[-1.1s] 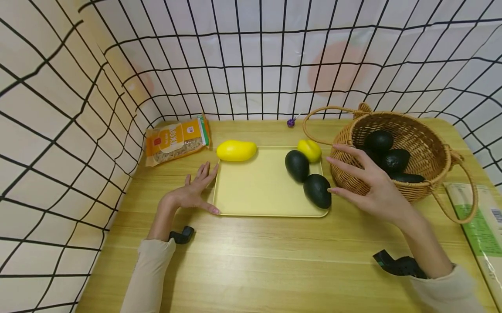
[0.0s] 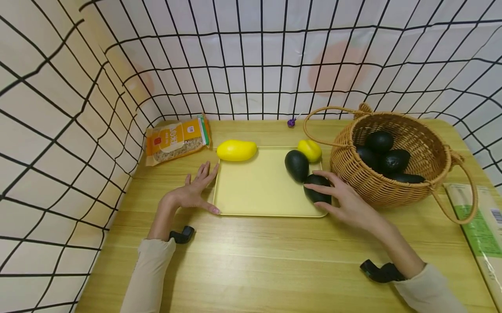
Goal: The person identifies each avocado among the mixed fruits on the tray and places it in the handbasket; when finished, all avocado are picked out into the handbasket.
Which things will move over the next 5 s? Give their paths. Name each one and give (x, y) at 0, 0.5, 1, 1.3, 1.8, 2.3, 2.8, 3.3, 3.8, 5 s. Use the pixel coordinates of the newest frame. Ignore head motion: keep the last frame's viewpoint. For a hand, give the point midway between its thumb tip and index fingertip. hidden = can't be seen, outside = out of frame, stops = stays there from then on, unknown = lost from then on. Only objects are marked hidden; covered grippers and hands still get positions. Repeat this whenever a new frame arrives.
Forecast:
dark green avocado: (318, 190) (318, 191) (317, 192) (315, 193) (353, 161) (406, 139) (418, 141) (426, 144) (388, 164) (388, 164)
right hand: (313, 195) (314, 197) (313, 201) (313, 202) (351, 175) (400, 145) (410, 144) (416, 147) (415, 151) (304, 162)

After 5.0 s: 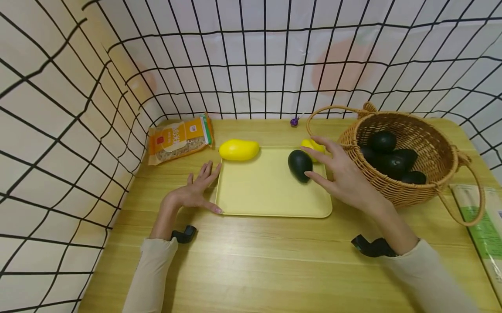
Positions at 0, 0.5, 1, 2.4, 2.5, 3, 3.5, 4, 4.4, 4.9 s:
dark green avocado: (300, 165) (300, 165) (300, 165) (298, 167) (296, 169) (303, 168) (354, 142) (378, 135) (383, 133) (384, 133)
right hand: (308, 162) (299, 166) (296, 167) (293, 171) (292, 172) (302, 170) (354, 147) (381, 132) stops

